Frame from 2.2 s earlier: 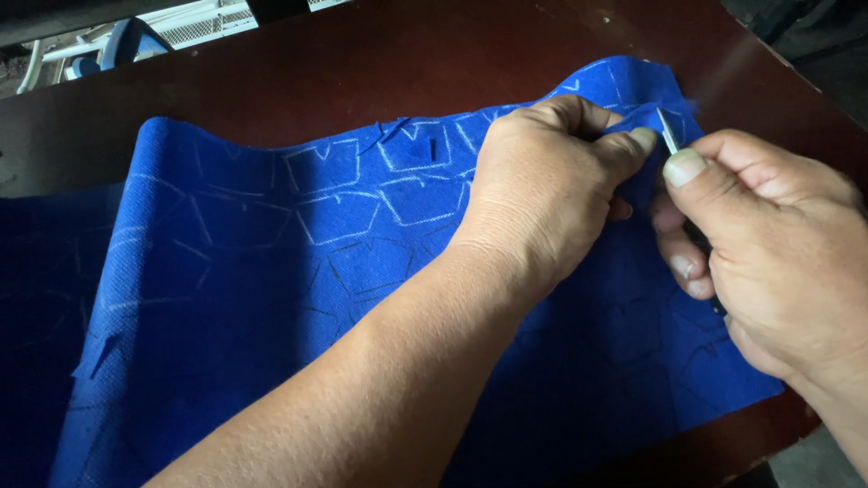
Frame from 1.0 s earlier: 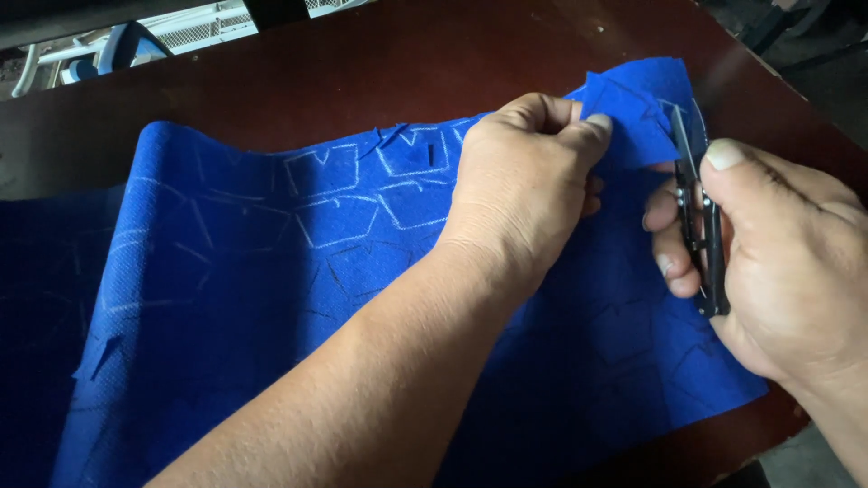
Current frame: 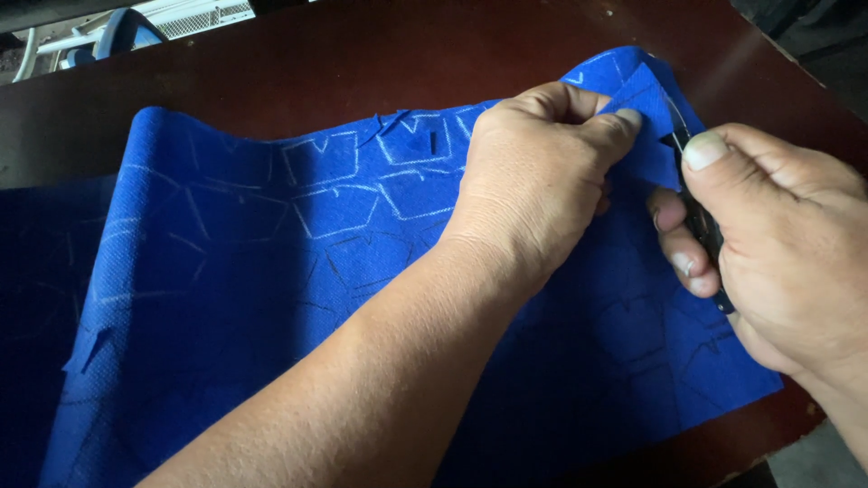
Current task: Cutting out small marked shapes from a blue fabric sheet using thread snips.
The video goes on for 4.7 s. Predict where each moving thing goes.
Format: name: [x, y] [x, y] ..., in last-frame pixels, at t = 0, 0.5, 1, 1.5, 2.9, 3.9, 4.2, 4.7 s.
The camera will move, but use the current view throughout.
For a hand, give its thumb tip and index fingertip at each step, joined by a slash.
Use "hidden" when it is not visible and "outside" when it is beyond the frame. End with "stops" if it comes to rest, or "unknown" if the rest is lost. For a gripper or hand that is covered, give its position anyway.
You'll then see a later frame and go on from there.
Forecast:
black thread snips: [698, 210] [701, 210] [699, 211] [699, 212] [754, 178] [695, 207] stops
small blue fabric piece: [646, 125] [647, 126] [646, 127] [653, 140] [679, 138] [626, 92] [631, 100] [631, 103]
left hand: [635, 110]/[621, 130] [635, 114]/[622, 135] [635, 114]/[622, 135] [649, 123]/[626, 143] [656, 133]/[632, 142] [614, 95]/[591, 130] [621, 105]/[602, 134] [623, 110]/[604, 138]
right hand: [689, 137]/[678, 199] [689, 140]/[677, 199] [686, 142]/[680, 197] [691, 138]/[680, 196] [682, 171]/[718, 149] [696, 143]/[637, 172] [691, 144]/[639, 173] [689, 144]/[638, 176]

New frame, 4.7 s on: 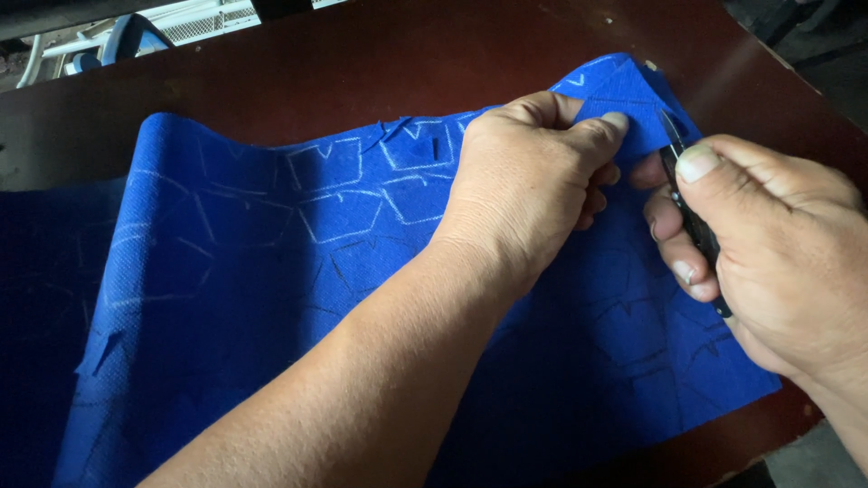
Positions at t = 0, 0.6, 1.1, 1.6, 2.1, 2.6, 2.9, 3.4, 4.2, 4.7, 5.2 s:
small blue fabric piece: [628, 111] [632, 112] [637, 120] [644, 129] [627, 104] [618, 106] [615, 103] [641, 118] stops
left hand: [620, 118]/[602, 145] [624, 119]/[606, 147] [636, 125]/[612, 150] [642, 134]/[614, 161] [608, 115]/[595, 129] [603, 117]/[577, 123] [594, 100]/[566, 123] [625, 114]/[585, 133] stops
right hand: [685, 151]/[636, 182] [685, 154]/[638, 183] [686, 148]/[643, 185] [684, 147]/[666, 199] [704, 142]/[651, 176] [711, 136]/[650, 160] [698, 147]/[641, 172] [685, 150]/[649, 202] [683, 147]/[641, 188] stops

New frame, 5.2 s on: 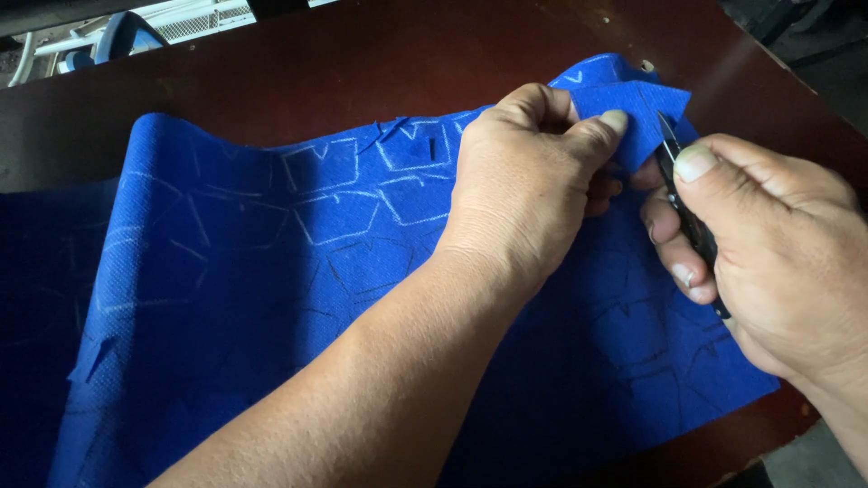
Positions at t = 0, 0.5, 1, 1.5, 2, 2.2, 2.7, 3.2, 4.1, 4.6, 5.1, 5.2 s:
black thread snips: [690, 216] [688, 217] [689, 218] [689, 218] [690, 219] [689, 220] [689, 218] [689, 219] [691, 213] [647, 154] [639, 138] [616, 157]
small blue fabric piece: [635, 119] [636, 121] [637, 122] [637, 122] [646, 133] [645, 134] [652, 142] [655, 148] [589, 88] [472, 145] [303, 276] [278, 290]
large marked blue fabric sheet: [338, 291] [338, 291] [338, 291] [338, 291] [338, 291] [338, 291] [338, 291] [338, 291] [338, 291] [338, 291] [338, 291] [154, 370]
left hand: [623, 112]/[581, 135] [625, 115]/[582, 140] [626, 111]/[583, 142] [627, 116]/[584, 143] [639, 126]/[606, 146] [635, 116]/[599, 149] [639, 112]/[609, 156] [644, 118]/[616, 165] [564, 71]/[567, 101] [452, 136]/[460, 163] [284, 282]/[314, 302] [268, 286]/[289, 314]
right hand: [682, 152]/[636, 187] [679, 152]/[643, 191] [679, 151]/[641, 192] [678, 151]/[643, 192] [679, 152]/[667, 218] [678, 152]/[663, 219] [680, 152]/[659, 214] [681, 153]/[662, 203] [702, 144]/[647, 172] [659, 170]/[646, 182] [642, 156]/[641, 156] [620, 167]/[627, 166]

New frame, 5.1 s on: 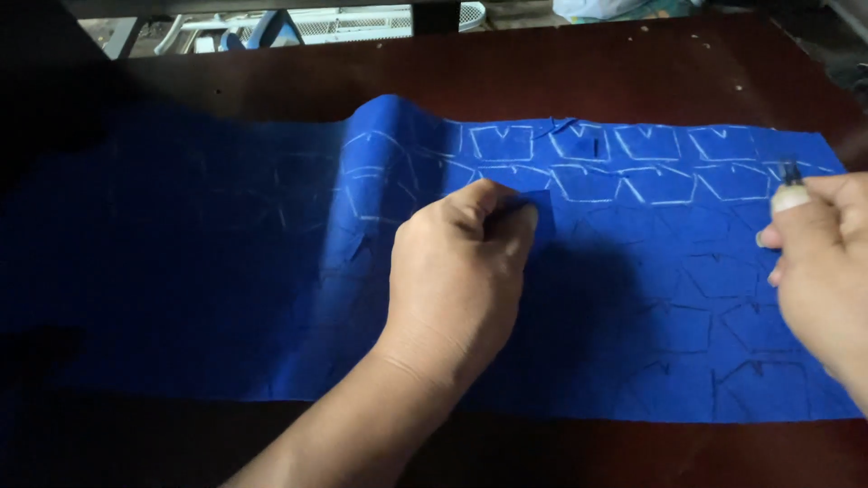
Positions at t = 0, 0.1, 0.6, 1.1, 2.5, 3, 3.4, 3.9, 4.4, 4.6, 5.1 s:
black thread snips: [789, 179] [769, 190] [643, 192] [625, 232] [455, 283] [452, 289] [460, 288] [695, 271] [797, 256] outside outside
small blue fabric piece: [532, 214] [511, 221] [507, 208] [445, 273] outside outside hidden hidden hidden hidden hidden
large marked blue fabric sheet: [387, 264] [374, 272] [382, 262] [422, 218] [391, 213] [382, 217] [382, 217] [464, 226] [460, 236] [453, 239] [446, 248]
left hand: [521, 214]/[526, 240] [508, 214]/[509, 243] [496, 217]/[508, 223] [435, 277]/[451, 268] outside outside outside [517, 313]/[484, 274] [753, 298]/[722, 226] [756, 299]/[716, 258] [795, 262]/[772, 252]
right hand: [793, 193]/[785, 197] [775, 197]/[775, 200] [628, 201]/[606, 173] [620, 246]/[596, 198] [443, 296]/[406, 244] [447, 301]/[406, 241] [459, 300]/[417, 245] [683, 273]/[644, 210] [792, 269]/[771, 208] outside/[853, 198] [852, 271]/outside

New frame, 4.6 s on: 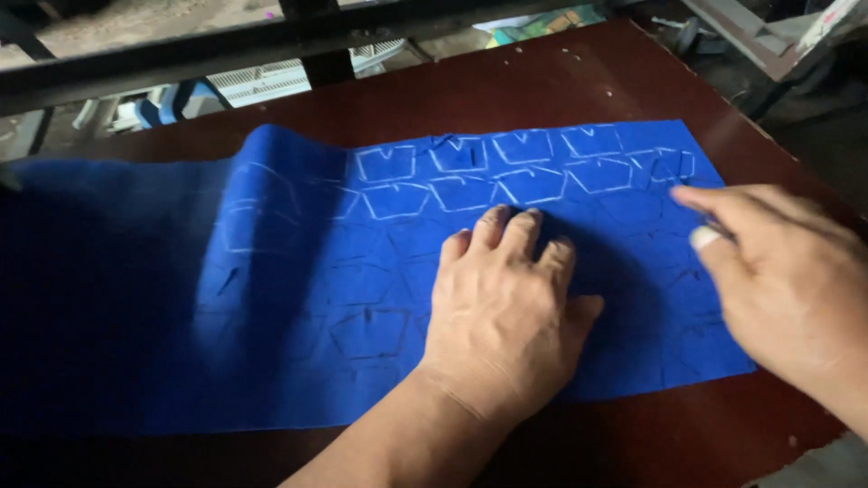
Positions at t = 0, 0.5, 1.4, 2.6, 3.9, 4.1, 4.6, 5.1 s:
black thread snips: [717, 228] [745, 233] [827, 250] [818, 264] [816, 253] [829, 271] [785, 374] [771, 330]
large marked blue fabric sheet: [346, 278] [342, 287] [343, 283] [338, 274] [353, 246] [355, 257] [316, 261] [320, 259]
left hand: [597, 305]/[561, 269] [603, 272]/[595, 261] [667, 350]/[627, 311] [655, 264]/[719, 271] [657, 287]/[693, 301] [673, 284]/[691, 292] [685, 286]/[693, 309] [625, 285]/[652, 295]
right hand: [704, 232]/[678, 191] [703, 253]/[740, 246] [758, 232]/[751, 201] [764, 245]/[732, 215] [754, 201]/[762, 175] [802, 193]/[775, 190] [748, 290]/[731, 312] [750, 256]/[724, 276]

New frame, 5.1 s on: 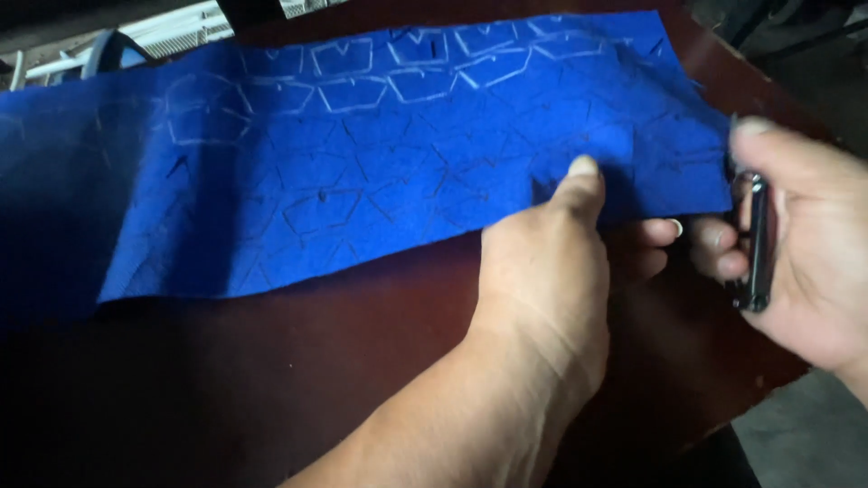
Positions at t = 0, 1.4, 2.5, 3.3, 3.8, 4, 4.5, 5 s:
black thread snips: [753, 217] [791, 206] [801, 204] [819, 206] [779, 185] [784, 233] [821, 297] [819, 151]
large marked blue fabric sheet: [292, 169] [294, 169] [311, 184] [302, 166] stops
left hand: [584, 160]/[616, 175] [632, 201]/[682, 251] [606, 259]/[583, 189] [603, 142]/[700, 224] [556, 174]/[668, 214] [569, 175]/[657, 201] [565, 173]/[612, 178] [603, 156]/[639, 155]
right hand: [733, 138]/[705, 165] [730, 155]/[763, 151] [755, 142]/[786, 129] [756, 121]/[796, 127] [725, 137]/[738, 146] [803, 144]/[734, 162] [807, 179]/[730, 207] [709, 139]/[750, 79]

